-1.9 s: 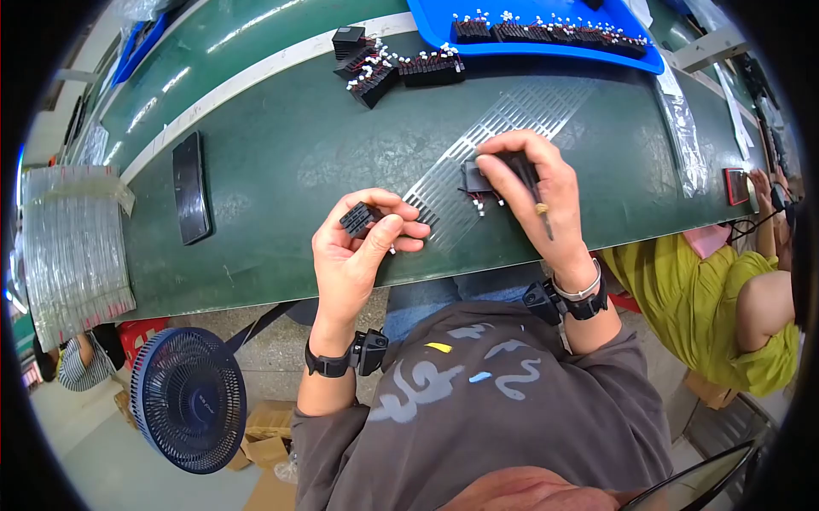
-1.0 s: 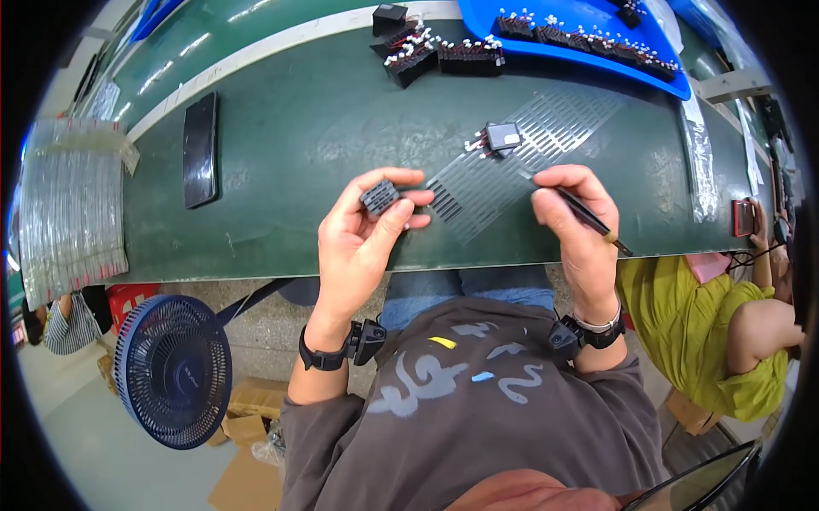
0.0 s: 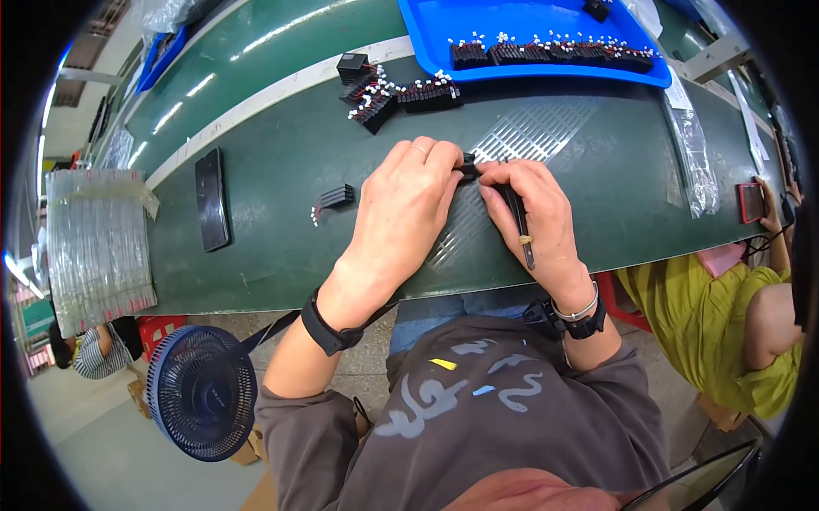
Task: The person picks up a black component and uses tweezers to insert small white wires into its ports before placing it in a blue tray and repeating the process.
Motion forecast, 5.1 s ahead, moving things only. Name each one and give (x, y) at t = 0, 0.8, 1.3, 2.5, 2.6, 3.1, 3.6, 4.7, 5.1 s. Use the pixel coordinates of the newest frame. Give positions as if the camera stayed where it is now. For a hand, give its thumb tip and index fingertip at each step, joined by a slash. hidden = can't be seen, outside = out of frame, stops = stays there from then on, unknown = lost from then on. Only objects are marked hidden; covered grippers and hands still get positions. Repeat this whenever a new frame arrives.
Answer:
black tweezers with rubber band: (518, 220) (569, 229) (523, 235) (520, 239) (519, 247) (519, 232) (521, 233) (521, 237) (525, 294)
flat black wired component: (468, 166) (437, 233) (437, 246) (438, 254) (435, 247) stops
left hand: (456, 176)/(454, 160) (431, 213)/(454, 211) (432, 226)/(452, 232) (434, 230)/(459, 239) (431, 225)/(456, 234) (430, 225)/(456, 233) (429, 229)/(451, 236) (428, 228)/(455, 233) (426, 224)/(452, 228)
right hand: (494, 190)/(496, 177) (531, 204)/(516, 194) (477, 235)/(480, 229) (476, 242)/(482, 242) (477, 253)/(485, 253) (473, 231)/(479, 234) (480, 227)/(483, 231) (475, 233)/(485, 238) (472, 243)/(459, 229)

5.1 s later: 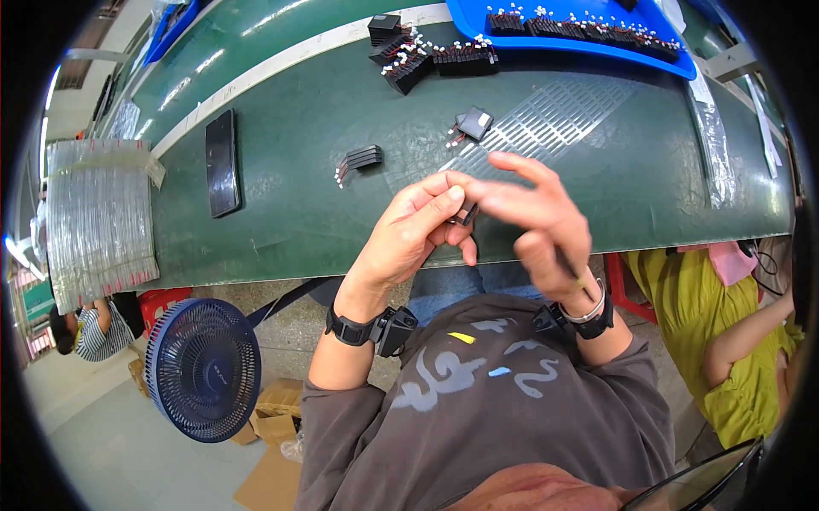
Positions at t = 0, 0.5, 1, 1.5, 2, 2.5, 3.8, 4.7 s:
black tweezers with rubber band: (566, 264) (580, 210) (576, 208) (588, 191) (535, 193) (524, 181) hidden (528, 177)
stack of black wired components: (365, 157) (365, 157) (365, 157) (361, 162) (405, 186) (423, 183) (436, 190) (436, 193)
flat black wired component: (466, 212) (483, 150) (474, 121) stops
left hand: (461, 188)/(485, 196) (471, 152)/(466, 125) (453, 129)/(452, 99) (373, 174)/(362, 146) (435, 191)/(432, 163) (446, 197)/(445, 164) (448, 205)/(449, 166) (447, 207)/(448, 169)
right hand: (513, 208)/(498, 194) (549, 171)/(528, 156) (541, 170)/(519, 160) (572, 164)/(559, 153) (485, 200)/(502, 207) (476, 184)/(498, 194) unknown

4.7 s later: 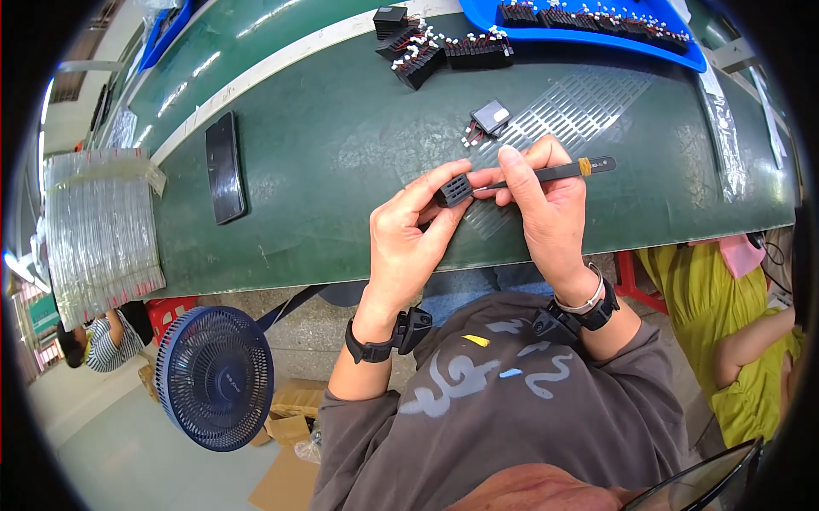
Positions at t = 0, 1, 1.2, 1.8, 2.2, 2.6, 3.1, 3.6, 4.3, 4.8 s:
black tweezers with rubber band: (548, 174) (558, 181) (561, 178) (524, 232) (527, 209) (529, 203) (558, 113) (554, 180) (539, 179) (549, 170)
stack of black wired components: (454, 192) (420, 184) (411, 181) (432, 195) (431, 197) (419, 195) (405, 192) (415, 183) (443, 172) (451, 189)
flat black wired component: hidden hidden hidden hidden (457, 195) (460, 220) (494, 112) stops
left hand: (462, 204)/(463, 165) (432, 182)/(440, 157) (426, 182)/(431, 147) (452, 208)/(433, 153) (447, 213)/(440, 163) (446, 204)/(450, 173) (425, 193)/(415, 162) (434, 190)/(434, 154) (456, 180)/(463, 153) (463, 197)/(468, 164)
right hand: (508, 151)/(518, 175) (535, 152)/(535, 179) (537, 154)/(529, 175) (469, 205)/(473, 180) (474, 205)/(478, 179) (486, 198)/(499, 193) (520, 103)/(532, 103) (510, 183)/(510, 180) (494, 184)/(512, 191) (525, 147)/(533, 173)

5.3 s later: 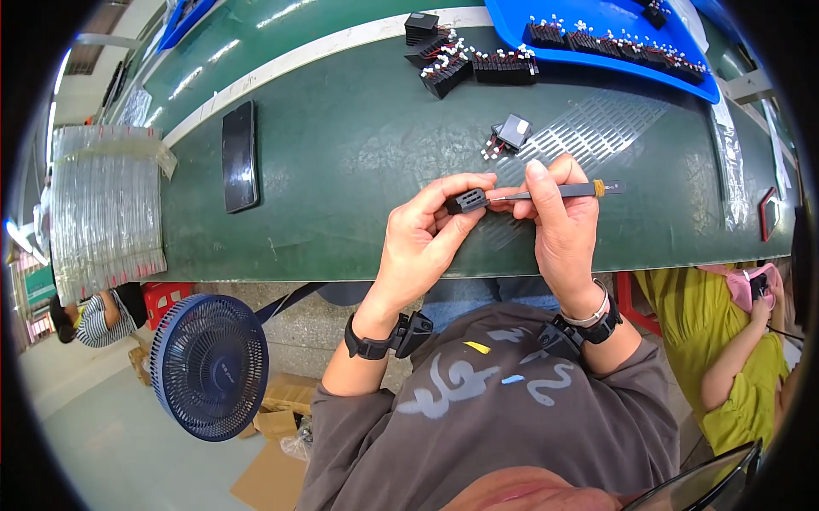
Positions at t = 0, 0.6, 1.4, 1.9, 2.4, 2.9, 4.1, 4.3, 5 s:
black tweezers with rubber band: (558, 192) (557, 193) (559, 192) (554, 197) (578, 199) (539, 220) (553, 207) (554, 207) (639, 159)
stack of black wired components: (467, 202) (468, 204) (468, 202) (461, 207) (434, 198) (438, 210) stops
flat black wired component: hidden hidden hidden hidden hidden (471, 202) (478, 207) (479, 207) (515, 128)
left hand: (478, 209)/(484, 179) (479, 215)/(487, 183) (477, 214)/(486, 184) (468, 215)/(483, 186) (447, 198)/(453, 159) (463, 212)/(463, 188) (466, 207)/(462, 175) (469, 208)/(464, 173) (449, 214)/(441, 164)
right hand: (536, 169)/(540, 191) (532, 170)/(538, 193) (529, 171)/(537, 193) (526, 176)/(533, 198) (559, 174)/(545, 186) (492, 204)/(492, 191) (508, 194)/(514, 185) (508, 199)/(515, 190) (582, 116)/(583, 102)

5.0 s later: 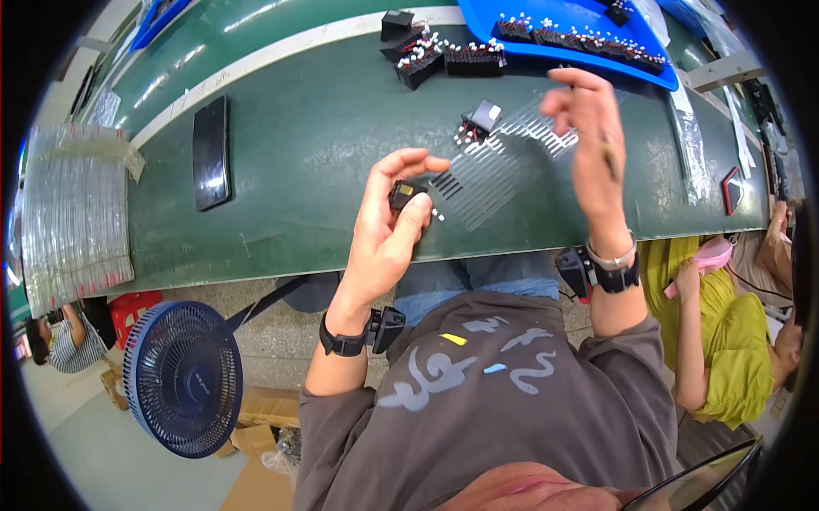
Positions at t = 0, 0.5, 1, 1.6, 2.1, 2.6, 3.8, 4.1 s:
black tweezers with rubber band: (601, 138) (532, 165) (514, 162) (544, 186) (536, 172) (532, 164) stops
stack of black wired components: (407, 195) (395, 193) (405, 179) (432, 177) (446, 190) (445, 190) (438, 189) (436, 189)
left hand: (422, 200)/(413, 152) (406, 193)/(390, 131) (422, 190)/(418, 155) (442, 185)/(449, 166) (443, 200)/(453, 172) (440, 200)/(451, 171) (441, 197)/(449, 168) (443, 197)/(446, 164)
right hand: (548, 102)/(548, 90) (486, 176)/(488, 178) (472, 170)/(484, 174) (509, 179)/(516, 190) (510, 156)/(511, 172) (501, 154)/(505, 169) (486, 156)/(492, 166) (486, 156)/(491, 165)

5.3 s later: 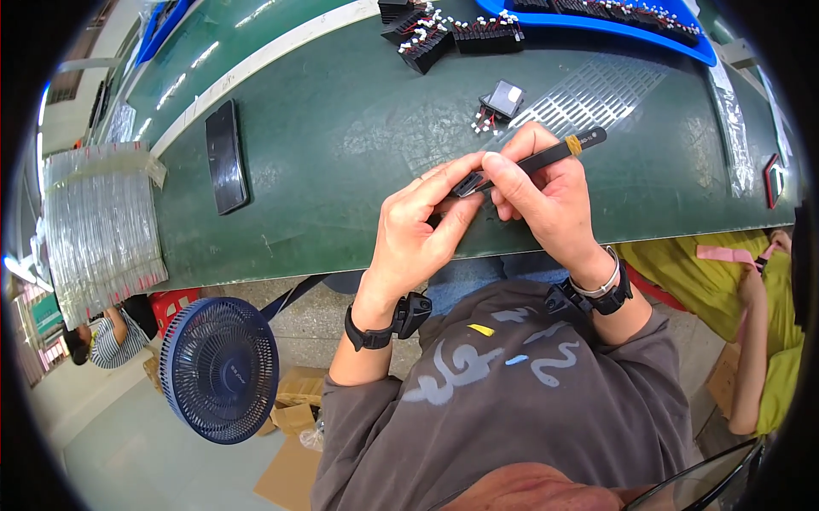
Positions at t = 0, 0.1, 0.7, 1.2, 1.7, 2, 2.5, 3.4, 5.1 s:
black tweezers with rubber band: (543, 158) (542, 159) (560, 155) (558, 154) (560, 158) (559, 156) (565, 175) (559, 186) (558, 184)
stack of black wired components: (467, 185) (468, 185) (443, 175) (451, 177) (461, 181) (460, 178) (454, 178) (461, 180) (460, 182)
left hand: (469, 203)/(476, 158) (473, 207)/(480, 159) (453, 183)/(461, 145) (458, 187)/(468, 150) (469, 193)/(477, 156) (464, 190)/(474, 153) (463, 187)/(472, 159) (470, 190)/(475, 159) (469, 192)/(476, 160)
right hand: (491, 162)/(502, 174) (489, 165)/(498, 175) (517, 143)/(528, 159) (516, 142)/(524, 157) (509, 149)/(522, 159) (507, 149)/(522, 157) (528, 155)/(539, 167) (510, 168)/(527, 174) (512, 163)/(529, 175)

